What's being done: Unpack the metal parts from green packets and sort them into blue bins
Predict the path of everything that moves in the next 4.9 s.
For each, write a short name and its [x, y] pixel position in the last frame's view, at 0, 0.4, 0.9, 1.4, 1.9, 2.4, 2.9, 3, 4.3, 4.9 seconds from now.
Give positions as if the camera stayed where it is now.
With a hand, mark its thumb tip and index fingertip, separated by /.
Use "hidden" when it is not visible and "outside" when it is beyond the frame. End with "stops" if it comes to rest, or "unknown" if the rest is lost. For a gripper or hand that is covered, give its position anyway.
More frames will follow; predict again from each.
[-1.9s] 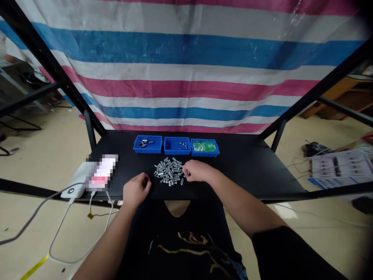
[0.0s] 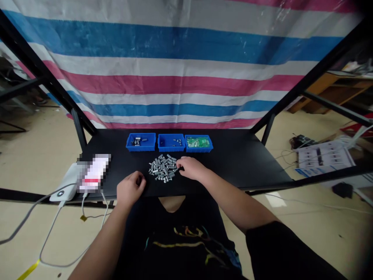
small silver metal part: hidden [176, 171] [178, 162] hidden hidden hidden hidden hidden hidden hidden
right hand: [181, 171]/[178, 169] [179, 174]/[178, 174] [179, 164]/[177, 162] [179, 150]/[178, 145] [162, 188]/[162, 186] [169, 163]/[168, 163] [169, 182]/[166, 180] [168, 182]/[166, 182] [167, 176]/[167, 178] [169, 177]/[166, 176]

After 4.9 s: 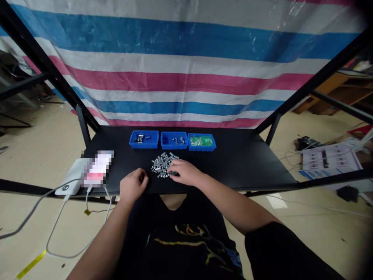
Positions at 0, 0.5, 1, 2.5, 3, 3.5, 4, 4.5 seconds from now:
small silver metal part: [170, 173] [171, 153] hidden hidden hidden hidden hidden hidden
small silver metal part: hidden hidden hidden [161, 177] [168, 167] hidden hidden hidden
small silver metal part: hidden hidden hidden hidden hidden hidden [162, 174] [164, 165]
right hand: [171, 175]/[168, 174] [171, 160]/[171, 157] [175, 171]/[174, 170] [164, 179]/[163, 181] [167, 169]/[168, 168] [165, 180]/[164, 182] [164, 175]/[163, 174] [164, 166]/[163, 164]

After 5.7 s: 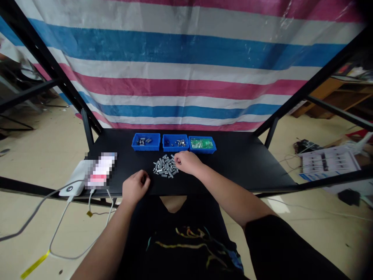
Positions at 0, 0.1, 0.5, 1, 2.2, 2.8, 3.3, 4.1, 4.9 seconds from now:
small silver metal part: hidden hidden [176, 173] [178, 159] hidden hidden hidden hidden hidden
left hand: [148, 177]/[147, 178] [148, 177]/[147, 178] [148, 177]/[147, 178] [148, 177]/[147, 178] [148, 177]/[147, 178] [148, 177]/[147, 178] [157, 176]/[158, 172] [163, 154]/[161, 145] [155, 175]/[153, 176]
right hand: [177, 164]/[175, 164] [179, 172]/[176, 171] [178, 174]/[177, 173] [179, 161]/[176, 160] [184, 160]/[182, 159] [175, 158]/[174, 156] [182, 172]/[179, 171] [184, 170]/[182, 171] [183, 169]/[182, 170]

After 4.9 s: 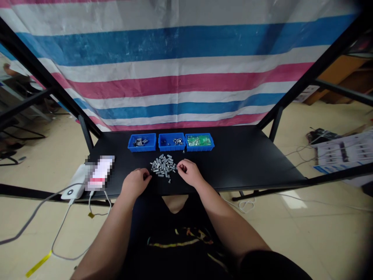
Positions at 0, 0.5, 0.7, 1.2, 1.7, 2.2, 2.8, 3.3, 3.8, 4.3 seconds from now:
left hand: [151, 174]/[150, 176] [156, 164]/[155, 160] [164, 180]/[164, 177] [167, 172]/[166, 173] [159, 169]/[159, 168] [152, 179]/[153, 179] [151, 173]/[152, 172] [158, 148]/[158, 142] [149, 168]/[152, 164] [148, 167]/[150, 161]
right hand: [179, 168]/[178, 169] [179, 168]/[178, 169] [179, 168]/[178, 169] [180, 168]/[178, 169] [181, 157]/[179, 150] [180, 155]/[179, 155] [182, 161]/[183, 162] [182, 163]/[182, 164] [178, 171]/[177, 171] [180, 149]/[181, 148]

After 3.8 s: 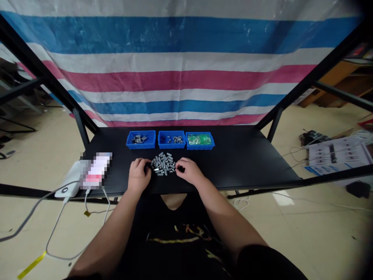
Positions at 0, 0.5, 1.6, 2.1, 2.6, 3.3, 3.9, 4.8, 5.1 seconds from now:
left hand: [148, 167]/[151, 162] [147, 165]/[149, 159] [148, 164]/[151, 159] [140, 192]/[144, 187] [151, 171]/[155, 165] [151, 170]/[152, 169] [157, 147]/[160, 140] [152, 160]/[153, 157] [152, 159]/[155, 158]
right hand: [178, 170]/[176, 170] [181, 148]/[182, 146] [189, 134]/[186, 132] [182, 129]/[181, 128] [180, 153]/[178, 151] [184, 144]/[184, 142] [187, 167]/[183, 164] [179, 163]/[180, 164] [175, 171]/[174, 167]

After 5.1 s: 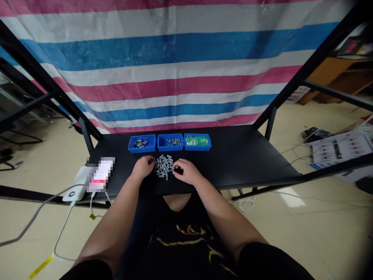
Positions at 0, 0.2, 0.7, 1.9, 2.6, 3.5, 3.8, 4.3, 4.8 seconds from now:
left hand: [154, 162]/[156, 161] [152, 161]/[156, 161] [153, 159]/[155, 159] [151, 168]/[153, 167] stops
right hand: [175, 172]/[174, 168] [175, 172]/[172, 170] [179, 168]/[177, 167] [181, 161]/[179, 159] [176, 172]/[173, 172] [178, 168]/[175, 166] [175, 167]/[174, 167] [173, 161]/[172, 161] [174, 165]/[171, 166]

